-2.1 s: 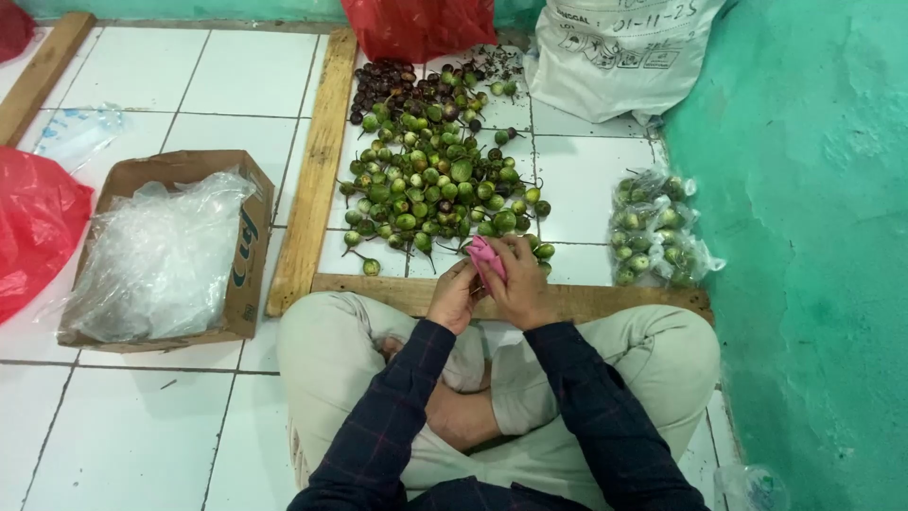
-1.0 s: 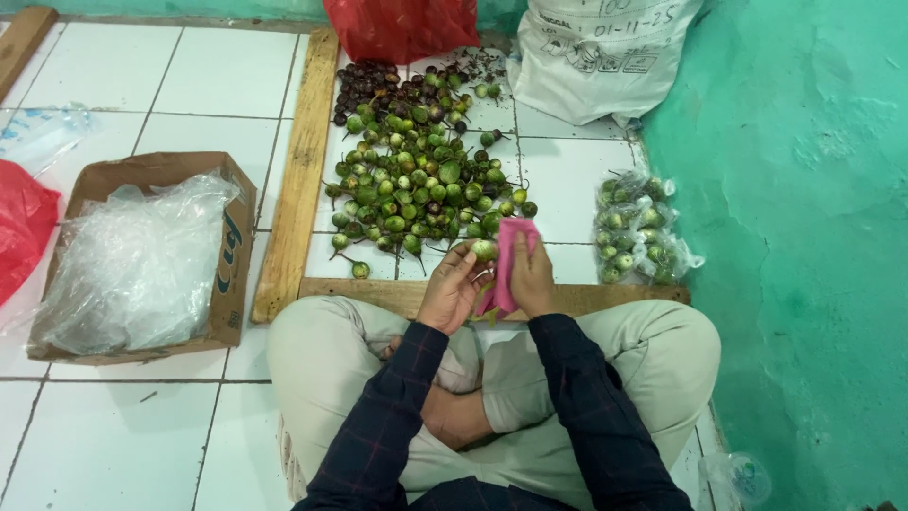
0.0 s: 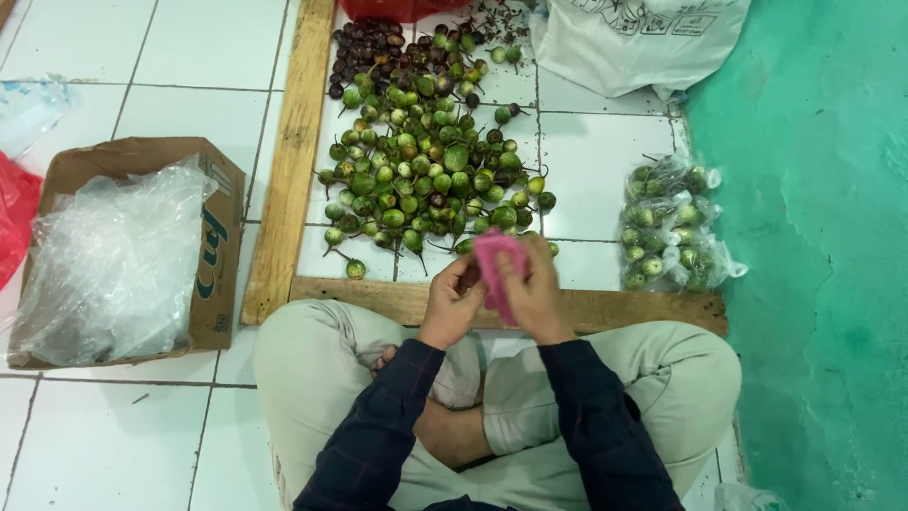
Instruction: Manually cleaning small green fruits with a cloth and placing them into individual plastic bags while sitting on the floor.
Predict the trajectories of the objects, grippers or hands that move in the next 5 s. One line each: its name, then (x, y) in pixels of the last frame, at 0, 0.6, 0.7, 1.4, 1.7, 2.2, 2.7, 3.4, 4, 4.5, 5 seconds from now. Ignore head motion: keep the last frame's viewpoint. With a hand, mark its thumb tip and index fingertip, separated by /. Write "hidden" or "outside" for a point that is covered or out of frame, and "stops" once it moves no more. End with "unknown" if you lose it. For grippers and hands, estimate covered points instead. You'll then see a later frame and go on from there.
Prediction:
pink cloth: (498, 268) (531, 266) (532, 267) (486, 283) (515, 283) (510, 291) (501, 298) (497, 291) (519, 292) (570, 265) (487, 278)
small round green fruit: (487, 273) (489, 269) (486, 266) (452, 251) (475, 259) (486, 269) (475, 263) (466, 253) (493, 277) (493, 280) (479, 266)
left hand: (495, 273)/(497, 253) (486, 268)/(490, 255) (480, 263)/(487, 251) (442, 247)/(456, 250) (470, 267)/(476, 253) (484, 274)/(482, 264) (479, 268)/(471, 252) (462, 261)/(458, 248) (497, 288)/(496, 265) (495, 283)/(496, 270) (476, 268)/(478, 263)
right hand: (500, 249)/(500, 253) (564, 233)/(538, 236) (564, 230)/(542, 232) (491, 289)/(485, 273) (516, 257)/(521, 243) (502, 263)/(503, 258) (491, 276)/(493, 270) (496, 289)/(487, 272) (498, 262)/(503, 279) (571, 240)/(579, 240) (495, 284)/(481, 258)

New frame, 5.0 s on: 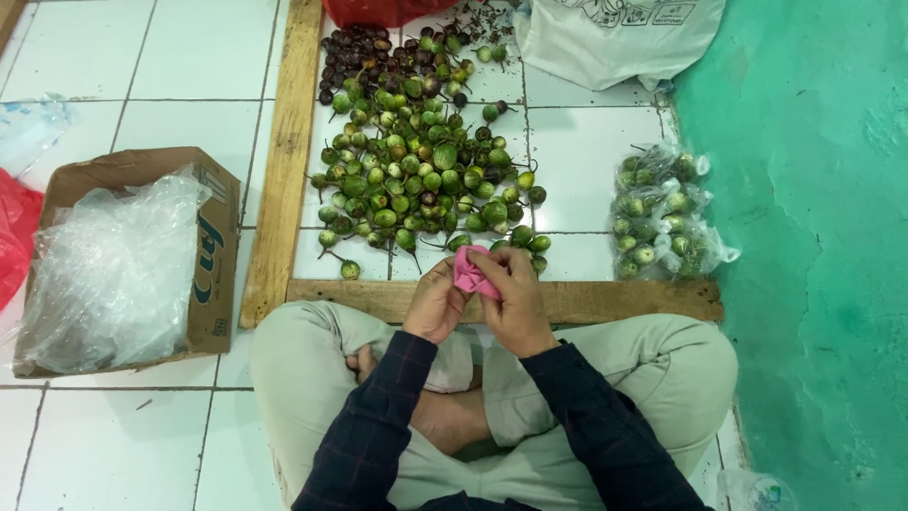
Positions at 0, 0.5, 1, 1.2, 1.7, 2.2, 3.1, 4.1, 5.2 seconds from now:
pink cloth: (475, 273) (463, 282) (492, 269) (483, 271) (496, 285) (494, 281) (495, 287) (520, 267) (520, 268)
small round green fruit: (469, 262) (456, 250) (472, 256) (468, 253) (461, 248) hidden hidden (497, 267) (442, 302)
left hand: (466, 265)/(468, 260) (444, 250)/(462, 247) (464, 259)/(473, 255) (468, 261)/(478, 255) (449, 255)/(459, 239) (478, 270)/(474, 252) (485, 276)/(484, 256) (492, 274)/(492, 255) (416, 303)/(422, 283)
right hand: (483, 278)/(468, 254) (471, 289)/(455, 274) (495, 270)/(492, 239) (491, 272)/(478, 248) (501, 272)/(489, 257) (493, 264)/(486, 266) (494, 260)/(487, 272) (531, 253)/(520, 255) (546, 243)/(530, 267)

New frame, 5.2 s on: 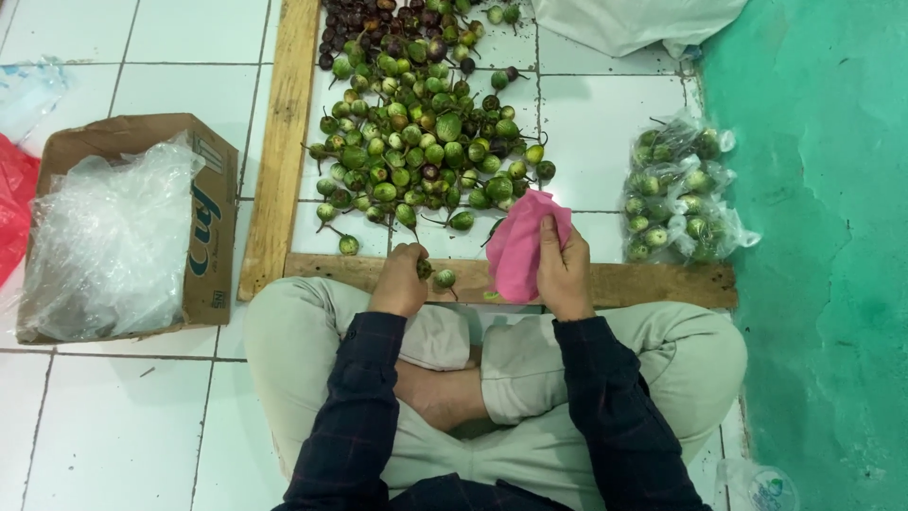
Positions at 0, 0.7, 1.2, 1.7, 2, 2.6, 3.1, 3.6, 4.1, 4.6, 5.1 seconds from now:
pink cloth: (524, 246) (592, 226) (593, 232) (580, 237) (567, 241) (558, 228) (560, 225) (537, 210) (519, 224) (517, 228) (497, 229)
small round green fruit: (444, 278) (444, 276) (448, 277) (422, 278) stops
small round green fruit: hidden hidden hidden hidden hidden hidden (518, 188) (512, 199) (504, 212) (497, 224) hidden
left hand: (418, 279)/(424, 259) (419, 300)/(435, 276) (420, 294)/(435, 264) (481, 259)/(491, 241) (510, 218)/(508, 203) (523, 195)/(520, 189) (530, 179)/(531, 180) (523, 193)/(523, 200) (500, 209)/(502, 211) (487, 219)/(490, 219) (483, 225)/(486, 212)
right hand: (552, 220)/(534, 245) (635, 195)/(610, 206) (631, 200)/(606, 207) (610, 209)/(597, 218) (584, 213)/(576, 220) (570, 205)/(562, 212) (570, 205)/(563, 211) (531, 203)/(539, 184) (522, 210)/(518, 212) (517, 193)/(507, 204) (490, 213)/(496, 203)

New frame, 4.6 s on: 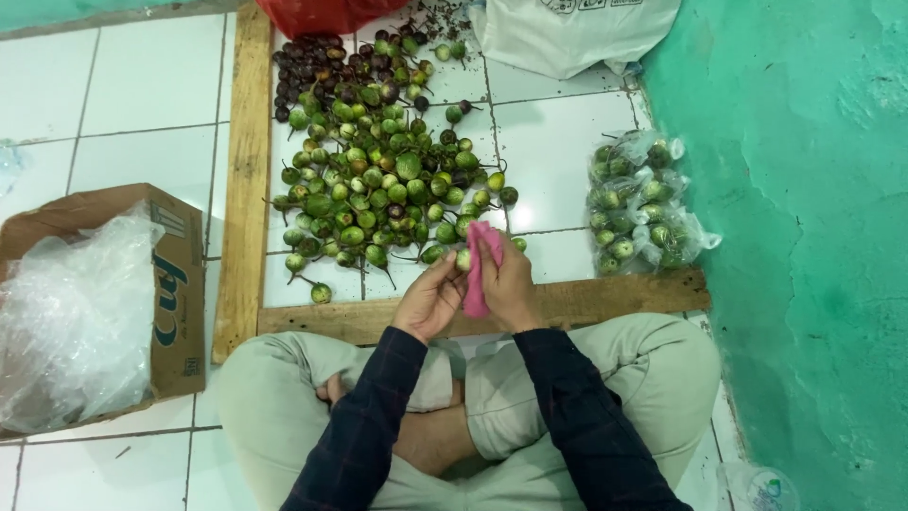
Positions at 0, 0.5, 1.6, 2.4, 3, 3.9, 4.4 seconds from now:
pink cloth: (481, 265) (461, 268) (477, 280) stops
left hand: (454, 256)/(456, 255) (451, 262)/(453, 248) (465, 273)/(464, 251) stops
right hand: (476, 232)/(469, 242) (452, 254)/(458, 242) (487, 251)/(475, 287) (478, 248)/(469, 270) (476, 250)/(470, 256) (470, 250)/(468, 241) (479, 250)/(472, 255)

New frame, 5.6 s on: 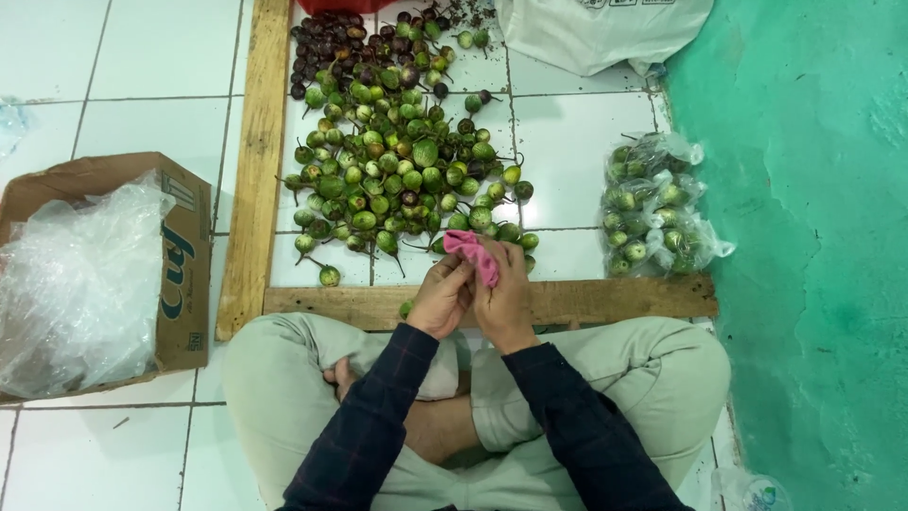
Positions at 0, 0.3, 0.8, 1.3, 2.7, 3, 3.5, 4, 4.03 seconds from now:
pink cloth: (472, 254) (508, 252) (515, 245) (502, 262) (500, 267) (504, 269) (505, 263) (484, 271) (486, 271)
small round green fruit: hidden (491, 264) (475, 248) (490, 261) (470, 246) (483, 254) (473, 249) (465, 243) (464, 241)
left hand: (476, 256)/(480, 252) (482, 258)/(490, 259) (468, 250)/(469, 249) (482, 257)/(485, 260) (460, 247)/(466, 235) (482, 258)/(484, 244) (481, 258)/(467, 240) (467, 251)/(461, 237) (462, 248)/(458, 235)
right hand: (483, 258)/(477, 239) (529, 232)/(513, 257) (531, 243)/(511, 250) (508, 239)/(491, 258) (521, 248)/(504, 270) (489, 255)/(496, 266) (503, 254)/(502, 270) (484, 271)/(477, 266) (490, 271)/(485, 269)

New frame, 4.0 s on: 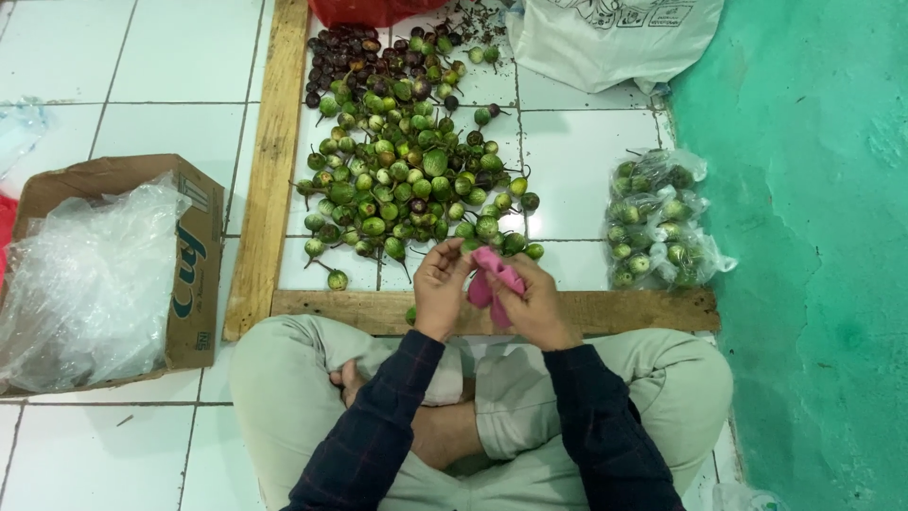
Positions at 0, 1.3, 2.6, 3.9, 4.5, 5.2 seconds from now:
pink cloth: (491, 278) (504, 276) (509, 265) (516, 262) (512, 263) (477, 279)
small round green fruit: (470, 248) (485, 270) (493, 260) (458, 246) (485, 270) (463, 248)
left hand: (468, 255)/(464, 242) (482, 268)/(490, 258) (495, 269)/(487, 251) (444, 244)/(466, 242) (473, 267)/(492, 267) (454, 248)/(470, 252)
right hand: (495, 278)/(490, 276) (497, 259)/(501, 290) (507, 260)/(499, 276) (532, 250)/(528, 233) (515, 251)/(498, 246) (476, 292)/(473, 289)

